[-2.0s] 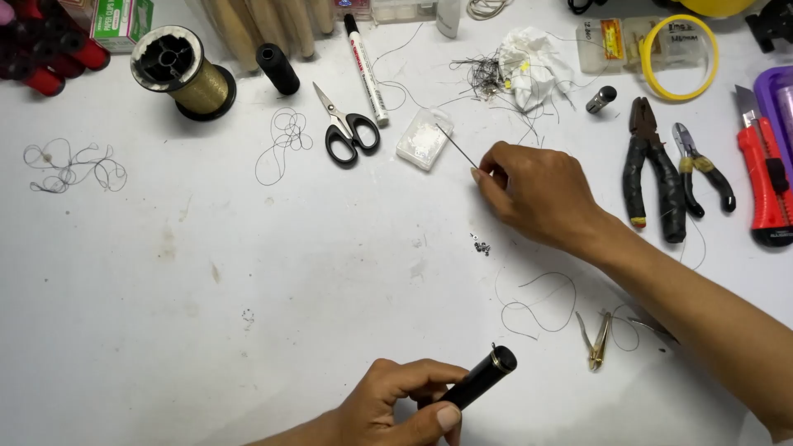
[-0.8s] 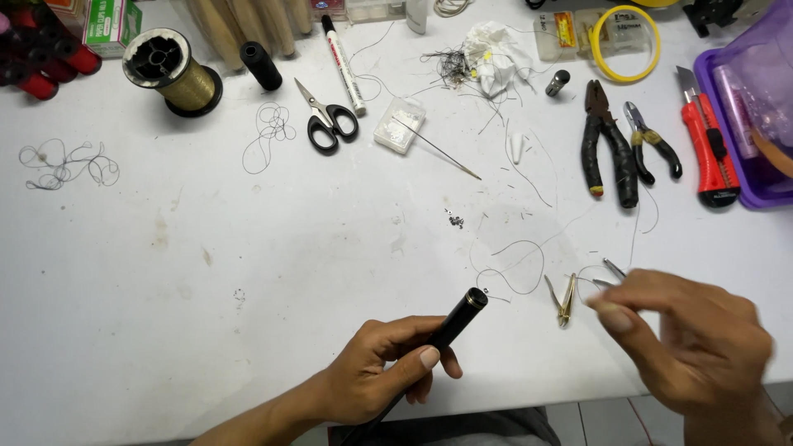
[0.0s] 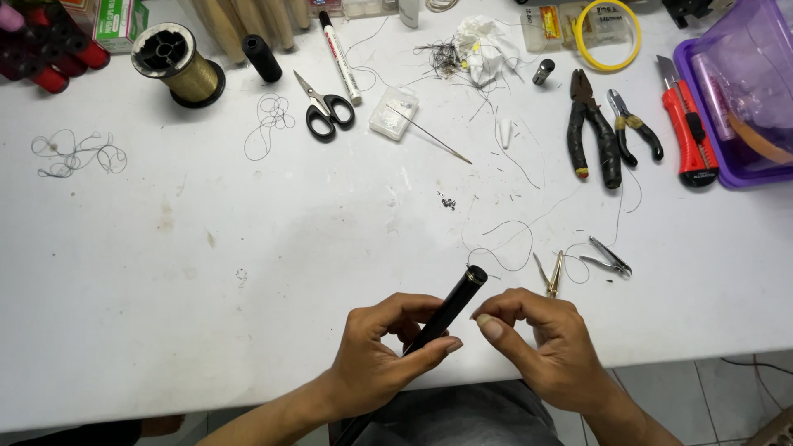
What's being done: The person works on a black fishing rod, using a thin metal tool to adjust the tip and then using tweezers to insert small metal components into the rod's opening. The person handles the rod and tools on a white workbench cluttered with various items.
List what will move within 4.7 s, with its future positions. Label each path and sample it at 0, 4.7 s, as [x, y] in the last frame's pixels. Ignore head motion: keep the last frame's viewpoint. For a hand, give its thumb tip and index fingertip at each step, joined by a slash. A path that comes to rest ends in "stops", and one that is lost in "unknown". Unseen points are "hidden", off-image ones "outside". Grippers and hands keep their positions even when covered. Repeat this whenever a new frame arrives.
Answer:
black fishing rod: [415, 349] [387, 371]
left hand: [456, 344]/[444, 306] outside
right hand: [484, 322]/[475, 321] [542, 228]/[537, 200]

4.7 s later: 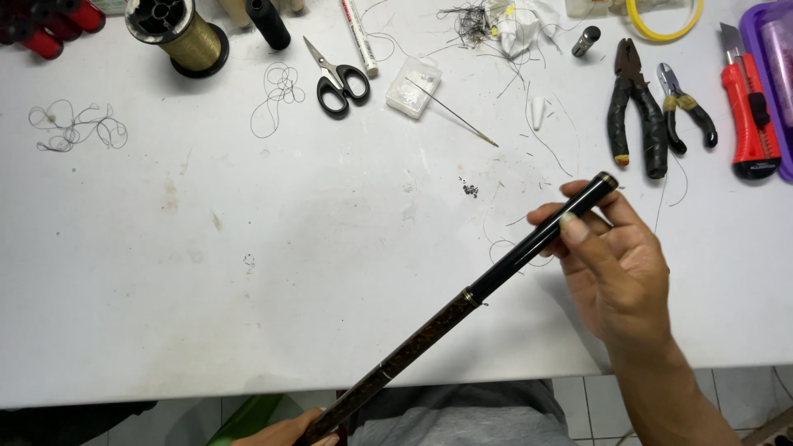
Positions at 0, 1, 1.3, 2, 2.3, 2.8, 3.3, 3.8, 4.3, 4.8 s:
black fishing rod: [394, 365] [406, 354] [414, 352] [413, 352] [415, 351] [380, 334] [341, 325] [352, 255] [351, 243] [354, 237]
left hand: [339, 438]/[337, 430] [356, 413]/[350, 402] [358, 411]/[348, 403] [360, 411]/[352, 403] [360, 409]/[351, 402] [332, 395]/[320, 395] [330, 353]/[324, 328] [391, 269]/[365, 273] [382, 254]/[363, 255] [377, 252]/[355, 260]
right hand: [572, 226]/[567, 193] [558, 258]/[530, 240] [553, 260]/[527, 253] [536, 274]/[514, 263] [562, 259]/[519, 249] [617, 249]/[580, 239] [685, 244]/[649, 233] [728, 234]/[670, 223] [715, 218]/[667, 210] [646, 216]/[617, 196]

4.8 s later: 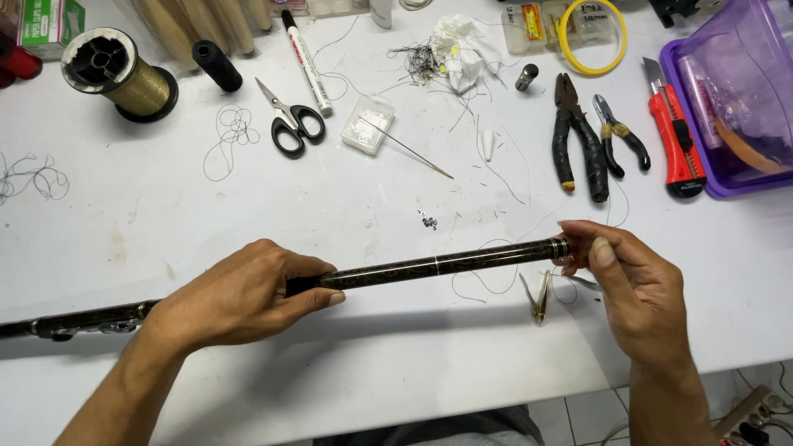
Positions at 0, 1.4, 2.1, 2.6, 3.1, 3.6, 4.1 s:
black fishing rod: [316, 284] [317, 293] [316, 292] [296, 265] [278, 268] stops
left hand: [341, 297]/[320, 305] [330, 306]/[328, 316] [331, 305]/[327, 314] [342, 273]/[327, 253] [351, 265]/[339, 243] [353, 264]/[344, 240] [352, 263]/[346, 239]
right hand: [595, 246]/[568, 226] [573, 289]/[575, 259] [569, 290]/[573, 247] [688, 272]/[658, 244] [695, 280]/[665, 258] [666, 270]/[638, 252] [656, 266]/[630, 250]

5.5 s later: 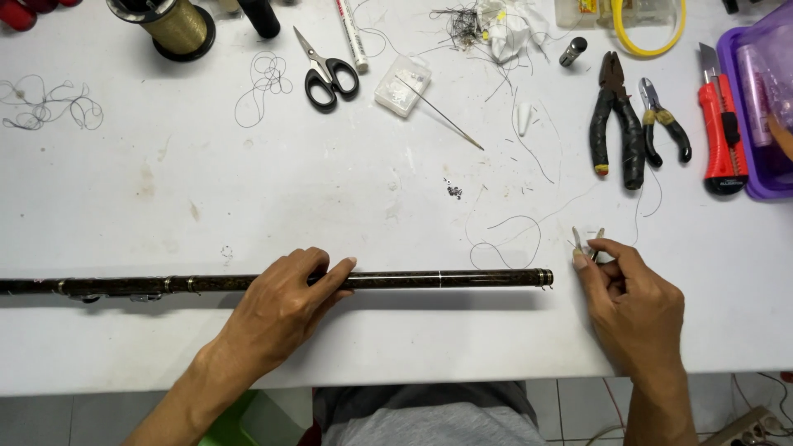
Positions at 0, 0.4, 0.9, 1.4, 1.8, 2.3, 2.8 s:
black fishing rod: [279, 282] [277, 291] [269, 291] [266, 292] [253, 292] [253, 292] hidden
left hand: [346, 287]/[350, 262] [354, 295]/[354, 269] [356, 296]/[358, 268] [356, 304]/[353, 266] [327, 295]/[315, 242] outside outside
right hand: [581, 259]/[592, 245] [589, 259]/[603, 238] [582, 252]/[590, 231] [573, 240]/[585, 217] [547, 214]/[557, 193] [635, 169]/[630, 171] [653, 176]/[641, 183]

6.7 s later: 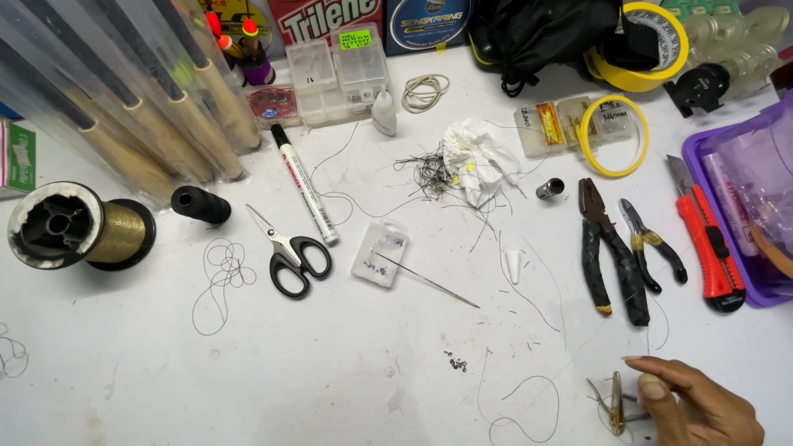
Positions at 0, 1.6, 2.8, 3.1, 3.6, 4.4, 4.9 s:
right hand: [646, 370]/[637, 361] [622, 352]/[619, 335] [567, 419]/[571, 354] [570, 409]/[570, 362] [579, 415]/[569, 374] [577, 416]/[568, 376] [661, 398]/[605, 338]

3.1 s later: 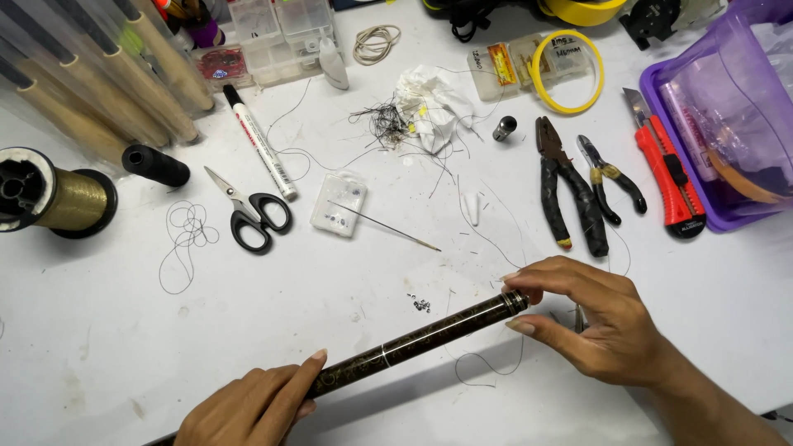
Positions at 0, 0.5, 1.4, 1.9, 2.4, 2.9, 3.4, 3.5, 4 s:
black fishing rod: [341, 373] [338, 385] [341, 386] [338, 386] [337, 385] [301, 395] [282, 416] [279, 419] [282, 423]
left hand: [298, 375]/[316, 350] [296, 392]/[319, 358] [298, 395]/[319, 359] [323, 397]/[323, 361] [333, 393]/[336, 361] [324, 397]/[326, 362] [320, 406]/[316, 371] [317, 407]/[312, 374] [309, 404]/[315, 386]
right hand: [515, 325]/[512, 279] [525, 331]/[514, 293] [524, 333]/[514, 295] [593, 299]/[550, 256] outside outside outside/[670, 341] [680, 290]/[625, 255] [570, 281]/[552, 270]

